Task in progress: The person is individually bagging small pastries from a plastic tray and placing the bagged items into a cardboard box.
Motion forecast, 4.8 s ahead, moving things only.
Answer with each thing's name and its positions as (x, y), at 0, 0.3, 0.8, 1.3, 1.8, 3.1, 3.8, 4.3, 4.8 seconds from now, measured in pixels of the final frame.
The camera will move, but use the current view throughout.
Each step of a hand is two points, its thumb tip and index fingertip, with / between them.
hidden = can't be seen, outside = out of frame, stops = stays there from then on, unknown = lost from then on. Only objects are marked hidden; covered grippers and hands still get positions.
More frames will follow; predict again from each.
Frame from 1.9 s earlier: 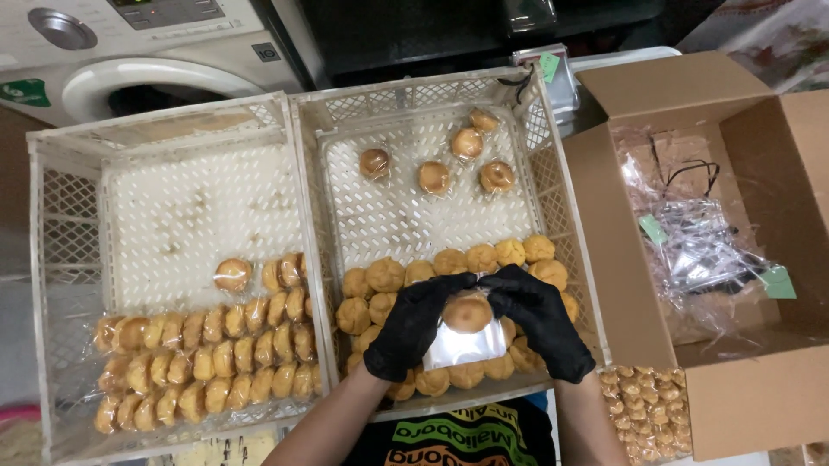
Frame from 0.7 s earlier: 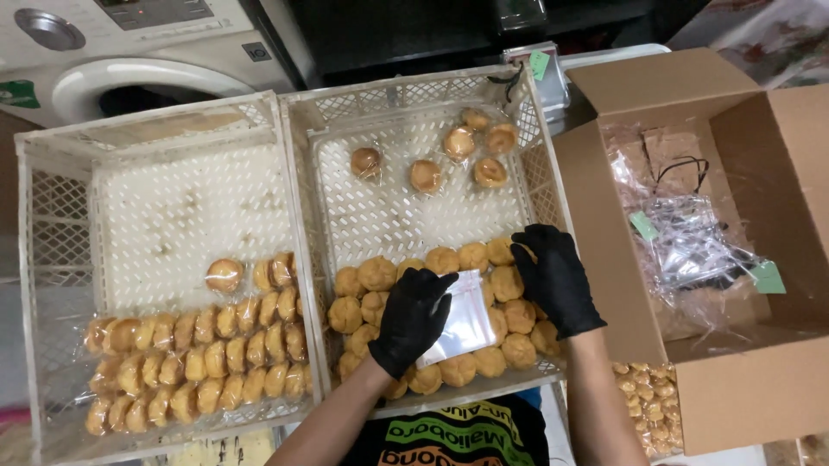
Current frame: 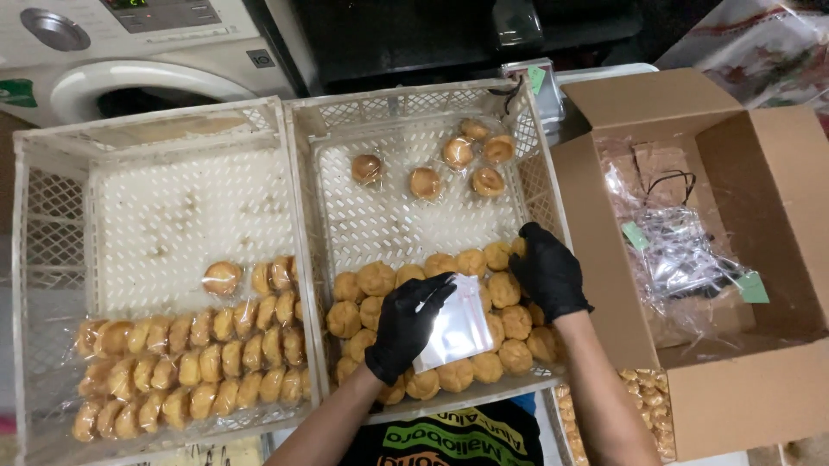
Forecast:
golden round pastry: (521, 247) (497, 275) (478, 286) (475, 297) (483, 315) (463, 338) (462, 332) (449, 305) (441, 307)
left hand: (455, 292)/(455, 281) (451, 287)/(452, 277) (466, 300)/(466, 278) (472, 316)/(463, 282) (487, 340)/(486, 302) (477, 326)/(480, 296) (472, 318)/(473, 286) (450, 288)/(456, 259) (436, 297)/(452, 260)
right hand: (507, 254)/(519, 232) (498, 269)/(501, 245) (489, 277)/(484, 266) (482, 311)/(486, 286) (484, 327)/(490, 309) (491, 283)/(496, 285) (472, 293)/(479, 286) (679, 216)/(672, 213) (538, 276)/(533, 274)

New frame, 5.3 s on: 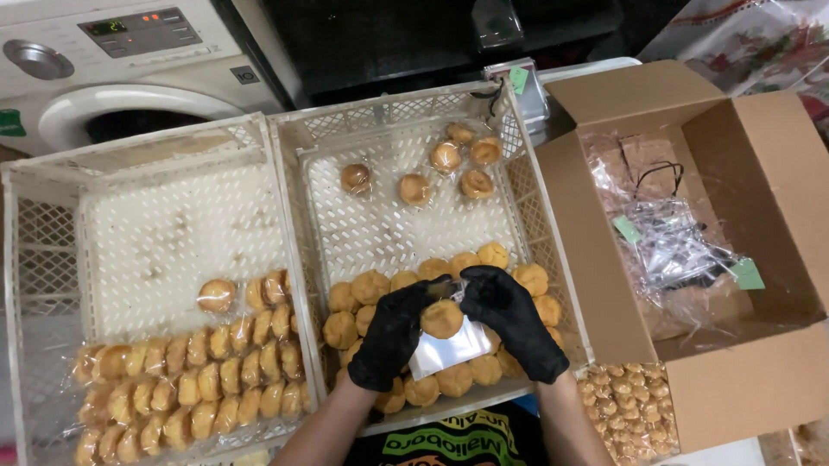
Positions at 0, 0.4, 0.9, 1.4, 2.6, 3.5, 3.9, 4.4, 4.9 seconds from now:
golden round pastry: (442, 318) (452, 341) (485, 166) (476, 151) stops
golden round pastry: (492, 255) (492, 255) (492, 255) (493, 253) (489, 290) (479, 311) (475, 318) (467, 327) (471, 339)
stack of clear plastic bags: (448, 342) (448, 342) (453, 327) (453, 325) (464, 328) (451, 331) stops
left hand: (440, 312)/(439, 286) (443, 322)/(452, 290) (453, 312)/(440, 287) (450, 312)/(437, 293) (451, 306)/(452, 294) (468, 330)/(465, 295) (476, 335)/(472, 300) (480, 338)/(478, 307) (471, 326)/(471, 296)
right hand: (460, 305)/(464, 276) (483, 322)/(474, 323) (498, 238)/(496, 234) (483, 264)/(492, 242) (488, 289)/(508, 264) (487, 321)/(489, 301) (484, 327)/(485, 304) (485, 330)/(484, 329) (476, 304)/(487, 283)

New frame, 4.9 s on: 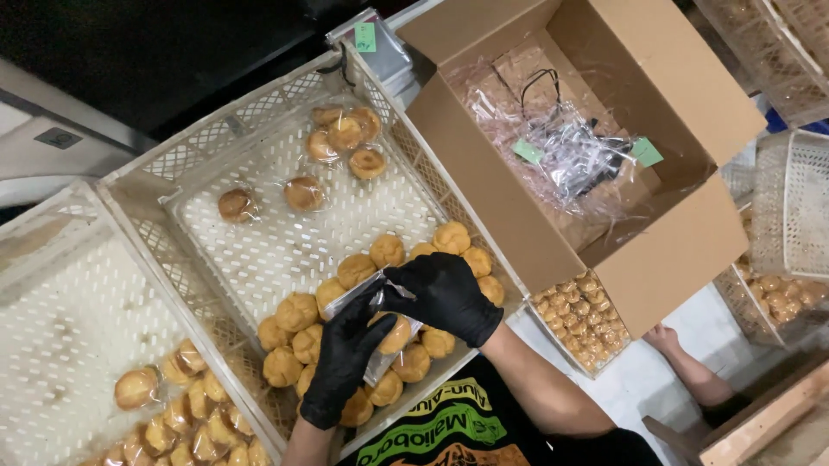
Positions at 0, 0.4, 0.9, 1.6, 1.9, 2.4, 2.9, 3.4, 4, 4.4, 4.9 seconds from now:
golden round pastry: (392, 333) (381, 326) (364, 323) (375, 311) (383, 322) (392, 284) (252, 154) stops
golden round pastry: (387, 250) (387, 250) (387, 250) (387, 250) (387, 250) (387, 250) (382, 249) (370, 229) (377, 264) (372, 283) (377, 287)
stack of clear plastic bags: (373, 324) (373, 324) (373, 324) (373, 324) (373, 324) (375, 324) (384, 320) (379, 322) (370, 334) (365, 338) (359, 343)
left hand: (390, 319)/(383, 288) (377, 314)/(381, 292) (354, 306)/(353, 281) (362, 311)/(356, 289) (380, 323)/(365, 317) (362, 299)/(357, 287) (360, 304)/(350, 287) (361, 301)/(352, 288) (364, 303)/(355, 286) (364, 308)/(340, 283) (371, 312)/(341, 288)
right hand: (380, 299)/(384, 273) (447, 247)/(443, 232) (537, 121)/(545, 105) (387, 310)/(386, 279) (389, 305)/(380, 304) (410, 289)/(401, 290) (386, 252)/(379, 228) (358, 253)/(352, 200) (368, 269)/(381, 239) (376, 301)/(370, 265) (381, 296)/(374, 269)

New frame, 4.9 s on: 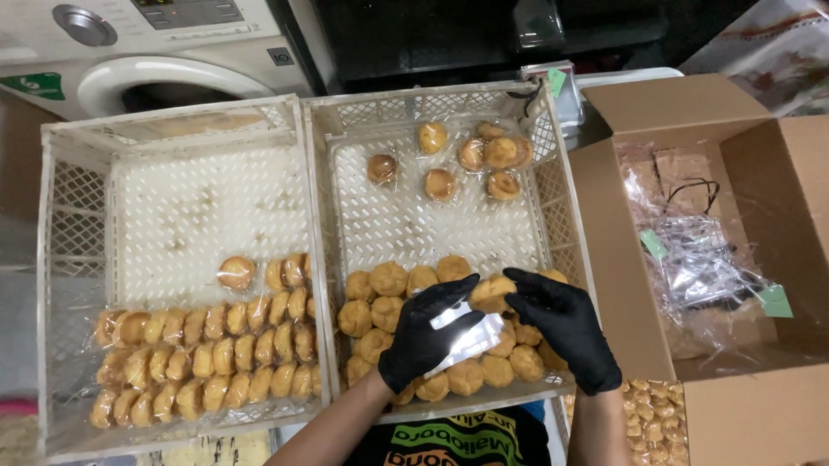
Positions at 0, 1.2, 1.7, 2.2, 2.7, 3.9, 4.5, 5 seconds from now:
golden round pastry: (492, 294) (468, 316) (475, 341) (463, 320) (464, 319) (467, 132) stops
golden round pastry: hidden hidden hidden hidden hidden (482, 275) (487, 313) (518, 295)
left hand: (492, 311)/(482, 279) (487, 315)/(483, 280) (483, 322)/(486, 289) (462, 300)/(468, 268) (456, 297)/(463, 274) (455, 308)/(451, 287) (451, 294)/(457, 286) (461, 284)/(459, 277)
right hand: (499, 303)/(501, 278) (497, 298)/(498, 318) (498, 294)/(509, 289) (713, 204)/(710, 197) (477, 330)/(489, 303) (460, 275)/(465, 250) (486, 316)/(477, 281) (510, 303)/(521, 268)

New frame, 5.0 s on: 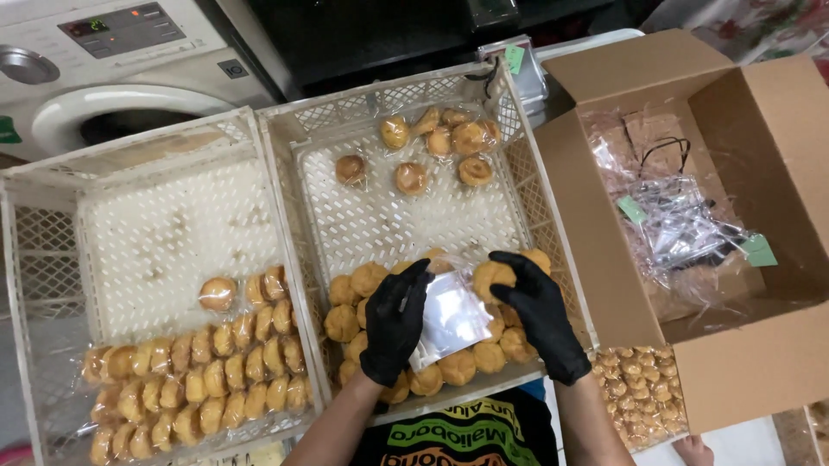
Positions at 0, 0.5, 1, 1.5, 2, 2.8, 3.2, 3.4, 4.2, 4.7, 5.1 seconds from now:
golden round pastry: (494, 281) (470, 279) (461, 290) (451, 307) (444, 318) (438, 309) (434, 300) (436, 308) (450, 318) (481, 290) (418, 157)
left hand: (432, 278)/(428, 272) (458, 298)/(454, 274) (463, 307)/(446, 274) (464, 314)/(452, 283) (459, 301)/(456, 275) (436, 294)/(438, 262) (421, 281)/(430, 255) (421, 288)/(431, 261) (431, 287)/(438, 283) (438, 287)/(416, 249) (452, 307)/(461, 294)
right hand: (486, 290)/(495, 254) (475, 280)/(481, 257) (474, 292)/(475, 276) (472, 304)/(467, 291) (463, 285)/(463, 273) (660, 177)/(651, 176) (659, 188)/(648, 170) (509, 279)/(505, 280) (480, 308)/(461, 304) (482, 286)/(480, 291) (464, 385)/(454, 267)

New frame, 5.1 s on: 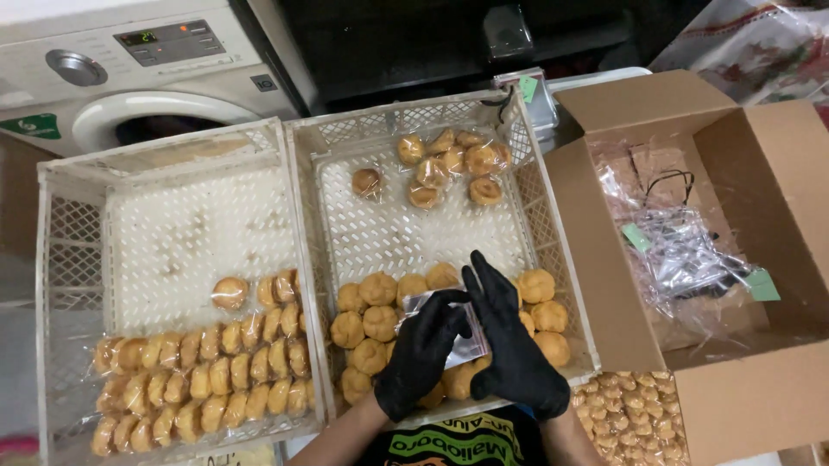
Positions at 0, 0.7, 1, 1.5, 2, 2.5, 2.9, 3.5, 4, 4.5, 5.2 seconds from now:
golden round pastry: (442, 277) (442, 277) (442, 277) (442, 277) (442, 277) (442, 277) (446, 274) (475, 257) (449, 286) (450, 308) (424, 316)
stack of clear plastic bags: (447, 329) (438, 318) (450, 330) (456, 329) (452, 328) (451, 327) (449, 335) (444, 337) (448, 349) stops
left hand: (460, 312)/(469, 301) (451, 341)/(454, 331) (452, 320)/(456, 313) (479, 337)/(426, 262) (461, 320)/(420, 250) (440, 301)/(435, 279) (421, 290)/(428, 269) (415, 284)/(411, 261) (441, 307)/(430, 270) (454, 326)/(445, 284) (449, 319)/(447, 282)
right hand: (468, 388)/(464, 273) (487, 380)/(454, 305) (462, 381)/(488, 281) (480, 322)/(500, 239) (459, 288)/(462, 263) (452, 269)/(451, 253) (448, 281)/(449, 259) (484, 252)/(493, 238) (458, 292)/(456, 267) (466, 314)/(461, 289) (448, 314)/(446, 309)

